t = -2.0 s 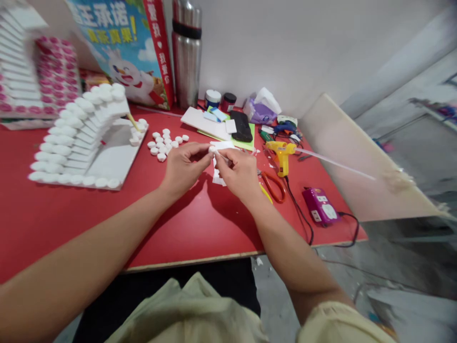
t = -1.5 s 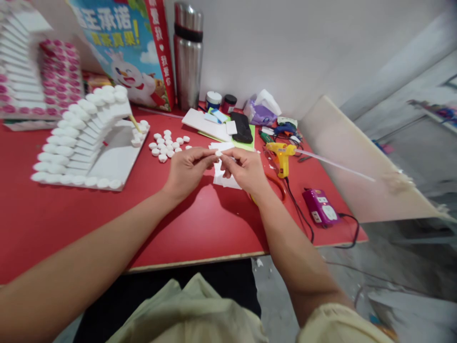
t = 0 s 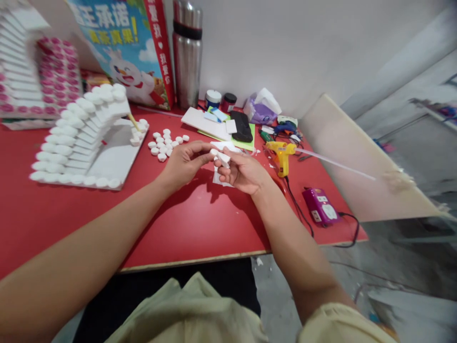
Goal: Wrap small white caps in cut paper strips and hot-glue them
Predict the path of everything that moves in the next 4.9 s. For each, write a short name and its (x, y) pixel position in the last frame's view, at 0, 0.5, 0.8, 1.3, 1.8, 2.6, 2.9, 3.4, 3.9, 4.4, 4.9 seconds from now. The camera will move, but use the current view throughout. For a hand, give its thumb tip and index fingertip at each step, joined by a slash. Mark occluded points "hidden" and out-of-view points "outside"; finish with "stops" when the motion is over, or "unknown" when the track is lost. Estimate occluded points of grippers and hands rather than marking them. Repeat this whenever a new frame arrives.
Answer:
small white cap with paper strip: (215, 152) (213, 152) (213, 150) (212, 152) (212, 162) (211, 159) stops
left hand: (219, 155)/(218, 154) (221, 155)/(218, 153) (219, 153)/(216, 152) (218, 155)/(215, 152) (220, 169)/(211, 164) (214, 162)/(216, 163) (211, 163)/(220, 161) (213, 155)/(219, 151) (213, 156)/(224, 151) (216, 157)/(221, 156) (221, 158)/(220, 159)
right hand: (219, 145)/(213, 154) (214, 155)/(212, 156) (214, 151)/(219, 162) (217, 156)/(214, 165) (218, 164)/(217, 173) (215, 162)/(217, 174) (214, 159)/(218, 170) (226, 138)/(215, 152) (219, 148)/(215, 149) (214, 154)/(217, 157) (218, 158)/(217, 161)

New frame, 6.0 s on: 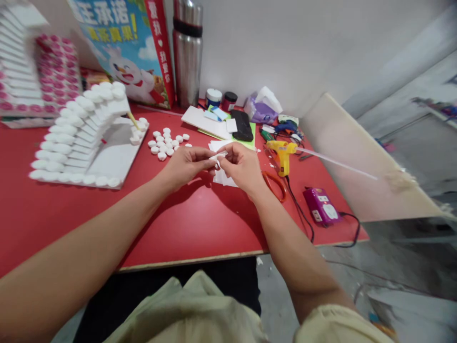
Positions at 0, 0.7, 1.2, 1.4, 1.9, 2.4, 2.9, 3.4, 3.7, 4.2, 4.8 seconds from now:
small white cap with paper strip: (216, 159) (215, 160) (213, 155) (212, 154) (211, 154) (210, 156) (212, 154) (216, 156) (214, 155) (211, 151) (210, 152)
left hand: (224, 162)/(221, 163) (222, 161)/(218, 162) (220, 160)/(214, 159) (220, 159)/(213, 159) (220, 158)/(212, 159) (219, 160)/(211, 160) (221, 158)/(219, 157) (225, 163)/(219, 160) (224, 160)/(217, 158) (220, 157)/(213, 156) (217, 157)/(212, 155)
right hand: (218, 158)/(217, 154) (216, 157)/(221, 159) (214, 153)/(216, 156) (214, 154)/(217, 157) (212, 155)/(215, 157) (214, 157)/(215, 160) (214, 153)/(219, 157) (220, 153)/(223, 160) (221, 152)/(223, 159) (259, 152)/(263, 162) (275, 156)/(276, 160)

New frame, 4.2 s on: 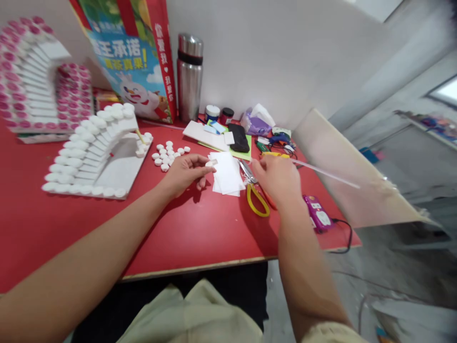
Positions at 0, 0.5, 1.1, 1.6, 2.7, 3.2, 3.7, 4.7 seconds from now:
small white cap with paper strip: (211, 164) (209, 164) (211, 168) (212, 170) (212, 170) (212, 169) (212, 170) (212, 173)
yellow hot glue gun: (277, 157) (280, 166) (250, 186) (244, 190) (244, 189) (241, 191) stops
right hand: (255, 164)/(258, 173) (269, 167)/(271, 170) (241, 185)/(242, 196) (234, 189)/(236, 198) (234, 188)/(236, 200) (230, 190)/(231, 196) (234, 188)/(233, 195) (231, 191)/(234, 202)

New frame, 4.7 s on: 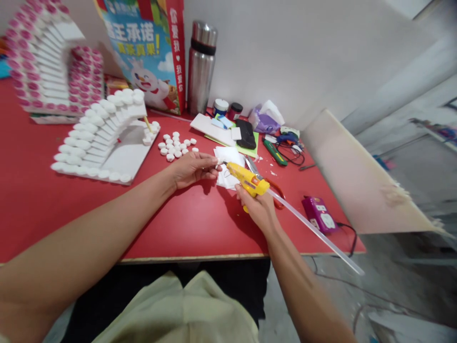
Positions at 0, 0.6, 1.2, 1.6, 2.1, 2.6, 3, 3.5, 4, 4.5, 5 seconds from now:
yellow hot glue gun: (249, 181) (247, 181) (251, 179) (251, 181) (251, 179) (253, 179) (253, 179) (296, 168) (291, 172) stops
right hand: (236, 185)/(238, 196) (235, 185)/(237, 195) (239, 181)/(239, 191) (237, 182)/(240, 196) (237, 182)/(240, 194) (238, 181)/(241, 196) (239, 181)/(243, 197) (284, 167)/(285, 176) (279, 171)/(284, 177) (272, 180)/(268, 175) (233, 162)/(230, 162)

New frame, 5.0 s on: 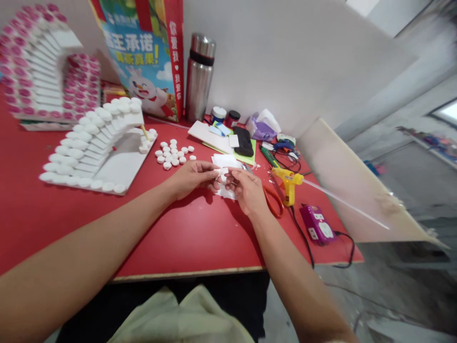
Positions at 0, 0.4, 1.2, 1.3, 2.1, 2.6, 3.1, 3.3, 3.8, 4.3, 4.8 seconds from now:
left hand: (224, 173)/(222, 177) (226, 175)/(221, 181) (225, 175)/(221, 180) (225, 175)/(221, 180) (231, 173)/(221, 175) (231, 175)/(216, 172) (228, 180)/(216, 172) (230, 182)/(217, 174) (231, 185)/(217, 177) (230, 189)/(218, 178) (228, 179)/(213, 171)
right hand: (231, 172)/(228, 171) (230, 171)/(228, 175) (227, 174)/(225, 176) (227, 173)/(225, 176) (230, 173)/(225, 180) (228, 175)/(219, 173) (229, 179)/(216, 173) (232, 177)/(221, 174) (230, 178)/(222, 178) (229, 181)/(223, 179) (229, 180)/(221, 175)

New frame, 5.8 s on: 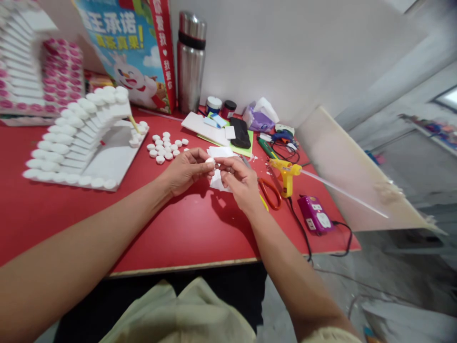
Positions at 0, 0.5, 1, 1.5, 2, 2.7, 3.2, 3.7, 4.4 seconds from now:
small white cap with paper strip: (210, 161) (210, 162) (212, 163) (214, 166) (214, 164) (217, 169) (215, 171) (216, 169) (217, 174)
left hand: (219, 165)/(207, 163) (219, 166)/(215, 157) (219, 167)/(215, 160) (224, 171)/(213, 166) (217, 160)/(208, 161) (223, 163)/(211, 169) (220, 172)/(212, 174) (221, 172)/(226, 151) (224, 179)/(223, 171)
right hand: (223, 172)/(213, 162) (220, 176)/(209, 164) (226, 165)/(227, 164) (225, 167)/(218, 167) (220, 170)/(219, 164) (211, 175)/(216, 166) (220, 175)/(222, 166) (221, 168)/(222, 164) (217, 167)/(220, 173)

